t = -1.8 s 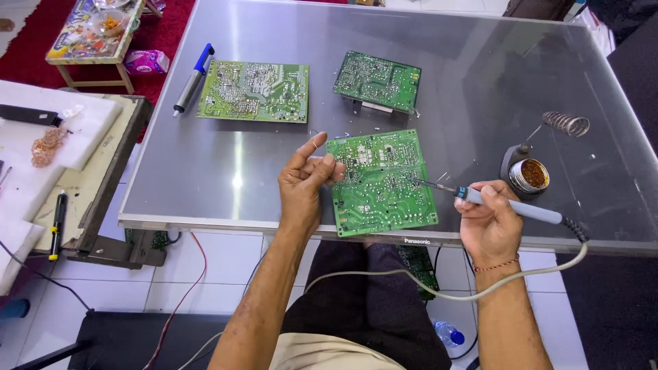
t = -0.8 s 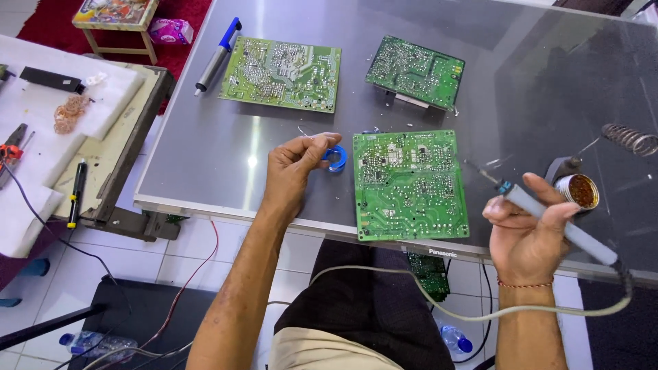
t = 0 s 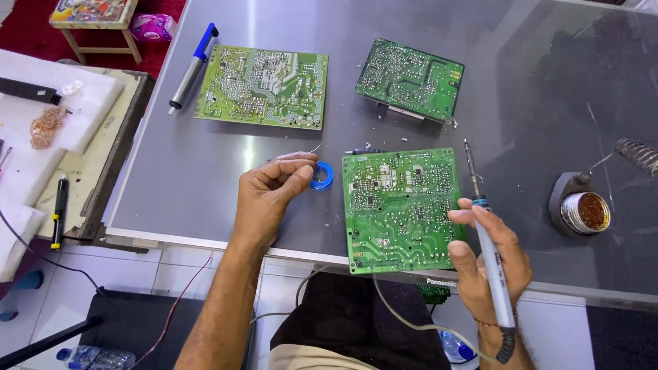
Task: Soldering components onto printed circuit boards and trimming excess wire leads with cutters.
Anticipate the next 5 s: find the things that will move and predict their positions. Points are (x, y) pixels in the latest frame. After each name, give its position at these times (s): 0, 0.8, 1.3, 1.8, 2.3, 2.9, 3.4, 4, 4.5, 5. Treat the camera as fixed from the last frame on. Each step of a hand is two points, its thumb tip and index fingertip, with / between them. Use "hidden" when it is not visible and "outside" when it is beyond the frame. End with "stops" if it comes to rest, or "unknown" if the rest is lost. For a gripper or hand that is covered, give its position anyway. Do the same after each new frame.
grey-blue soldering iron: (488, 241) (499, 231) (500, 212) (599, 188) (449, 171) (487, 172) (452, 108) (454, 99) (563, 113) (565, 150)
bright green square circuit board: (401, 211) (404, 207) (416, 189) (445, 134) (348, 56) (311, 82) (298, 63) (312, 72) (375, 85) (381, 91)
dark green circuit board with black edge: (409, 80) (409, 80) (409, 80) (409, 80) (409, 80) (409, 80) (410, 79) (421, 70) (485, 50) (473, 81)
red and black pliers: hidden hidden hidden hidden (416, 172) (466, 161) (486, 167) stops
left hand: (311, 173)/(314, 168) (362, 211)/(349, 182) (372, 200)/(359, 159) (376, 141)/(362, 98) (285, 80)/(269, 52) (255, 101)/(241, 79) (245, 78)/(230, 56) (261, 78)/(248, 59) (338, 80)/(332, 59) (351, 86)/(343, 82)
right hand: (454, 246)/(474, 213) (459, 234)/(489, 201) (461, 216)/(488, 183) (548, 188)/(604, 144) (415, 181)/(425, 148) (471, 186)/(473, 149) (426, 122)/(440, 93) (442, 105)/(444, 81) (551, 85)/(561, 80) (544, 125)/(559, 122)

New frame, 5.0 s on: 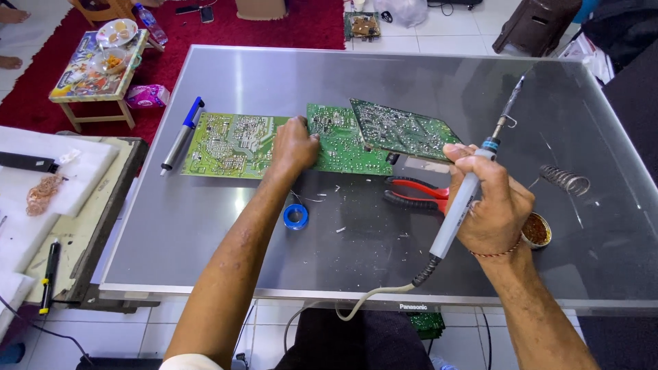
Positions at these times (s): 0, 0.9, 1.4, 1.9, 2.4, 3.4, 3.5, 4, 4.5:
grey-blue soldering iron: (472, 181) (466, 293) (452, 243) (447, 199) (459, 202) (464, 257) (446, 245) (435, 241) (466, 258)
dark green circuit board with black edge: (407, 132) (353, 258) (366, 226) (370, 218) (362, 214) (358, 212) (357, 213) (364, 212) (391, 217)
left hand: (319, 139)/(312, 136) (356, 186)/(362, 213) (343, 222)/(340, 215) (321, 220)/(338, 232) (331, 237)/(328, 232) (322, 248)/(317, 253) (322, 250)/(316, 254) (329, 248)/(321, 257) (350, 246)/(332, 253)
right hand: (455, 163)/(462, 161) (434, 272)/(446, 274) (418, 248)/(445, 226) (420, 202)/(441, 187) (438, 202)/(452, 185) (451, 262)/(455, 231) (421, 243)/(431, 220) (409, 245)/(425, 217) (439, 256)/(457, 235)

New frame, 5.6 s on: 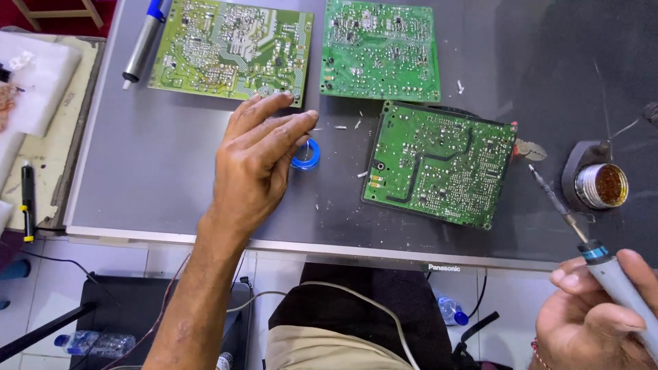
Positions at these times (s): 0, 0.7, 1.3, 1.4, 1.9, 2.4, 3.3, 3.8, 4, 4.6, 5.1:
grey-blue soldering iron: (612, 277) (590, 285) (618, 286) (609, 271) (518, 198) (595, 261) (544, 153) (548, 163) (551, 161) (570, 142) (561, 137)
dark green circuit board with black edge: (439, 164) (439, 164) (439, 164) (439, 164) (434, 159) (426, 159) stops
blue spool of solder wire: (304, 153) (304, 153) (308, 153) (310, 154) (322, 159) (321, 158) (321, 152) hidden hidden hidden hidden
left hand: (303, 133)/(314, 114) (284, 145)/(294, 98) (300, 129)/(305, 123) (340, 155)/(345, 149) (394, 199)/(397, 195) (385, 199)/(383, 194) (375, 168)/(377, 165) (389, 159)/(393, 162) (393, 150)/(385, 145) (382, 145)/(385, 140) (371, 168)/(373, 169)
right hand: (635, 304)/(622, 250) (583, 292)/(596, 276) (622, 315)/(629, 269) (608, 294)/(623, 253) (483, 203)/(514, 167) (611, 305)/(609, 239) (549, 119)/(537, 143) (567, 140)/(551, 158) (585, 143)/(553, 155) (595, 156)/(570, 131) (567, 134)/(561, 131)

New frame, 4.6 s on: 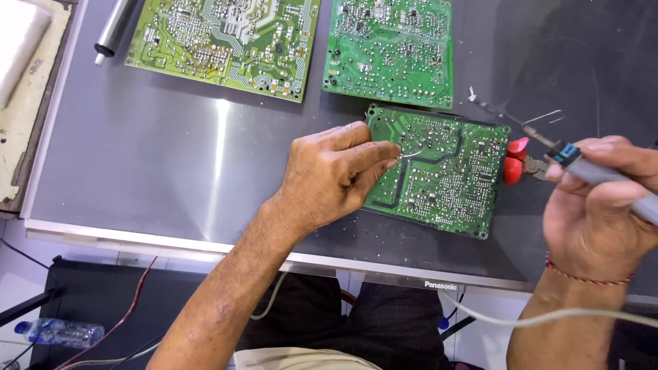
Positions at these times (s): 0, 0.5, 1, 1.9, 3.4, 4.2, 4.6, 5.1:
grey-blue soldering iron: (594, 173) (586, 166) (602, 164) (575, 160) (624, 173) (577, 164) (573, 162) (569, 161)
left hand: (391, 157)/(394, 152) (376, 181)/(378, 183) (396, 162)/(403, 153) (318, 161)/(314, 153) (364, 198)/(372, 173) (417, 177)/(422, 175) (424, 186)/(425, 176) (433, 169)/(415, 170)
right hand: (625, 193)/(593, 158) (596, 165)/(584, 158) (591, 152)/(593, 151) (570, 144)/(578, 126) (612, 149)/(610, 135) (564, 147)/(577, 131) stops

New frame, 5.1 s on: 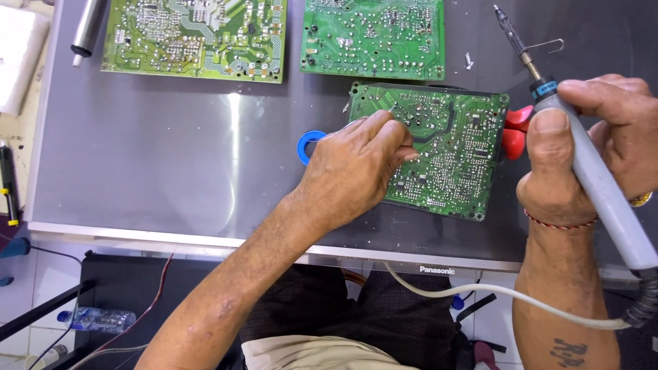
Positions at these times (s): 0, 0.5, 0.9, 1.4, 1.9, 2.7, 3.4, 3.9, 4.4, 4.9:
grey-blue soldering iron: (568, 127) (565, 128) (565, 129) (564, 130) (562, 130) (563, 129) (646, 157) (601, 267) (547, 248) (524, 232)
left hand: (414, 147)/(397, 149) (392, 143)/(416, 135) (413, 150)/(408, 150) (398, 143)/(423, 136) (400, 142)/(420, 135) (401, 150)/(429, 141) (394, 151)/(418, 141) (383, 156)/(405, 145) (385, 155)/(405, 149) (385, 157)/(409, 152)
right hand: (555, 112)/(573, 93) (545, 116)/(567, 93) (542, 113)/(565, 92) (542, 116)/(564, 92) (540, 117)/(563, 96) (541, 118)/(563, 97) (641, 163)/(639, 142) (600, 277)/(606, 254) (552, 249)/(544, 222) (507, 210)/(523, 208)

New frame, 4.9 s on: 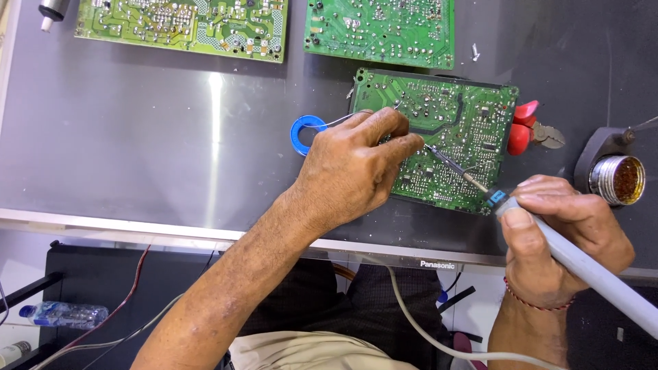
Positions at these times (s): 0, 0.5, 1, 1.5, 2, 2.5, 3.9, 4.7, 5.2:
grey-blue soldering iron: (532, 228) (526, 226) (523, 226) (530, 229) (525, 228) (523, 227) (522, 229) (522, 228) (548, 172)
left hand: (393, 148)/(419, 143) (395, 146)/(418, 141) (397, 146)/(419, 141) (392, 145)/(417, 134) (386, 150)/(411, 140) (385, 145)/(411, 136) (386, 144)/(409, 134) (385, 146)/(409, 133) (388, 141)/(410, 126)
right hand: (515, 206)/(530, 204) (508, 207)/(523, 203) (504, 205)/(520, 203) (513, 209)/(530, 208) (505, 204)/(521, 204) (505, 205)/(521, 202) (504, 207)/(520, 202) (504, 207)/(520, 201) (504, 146)/(530, 157)

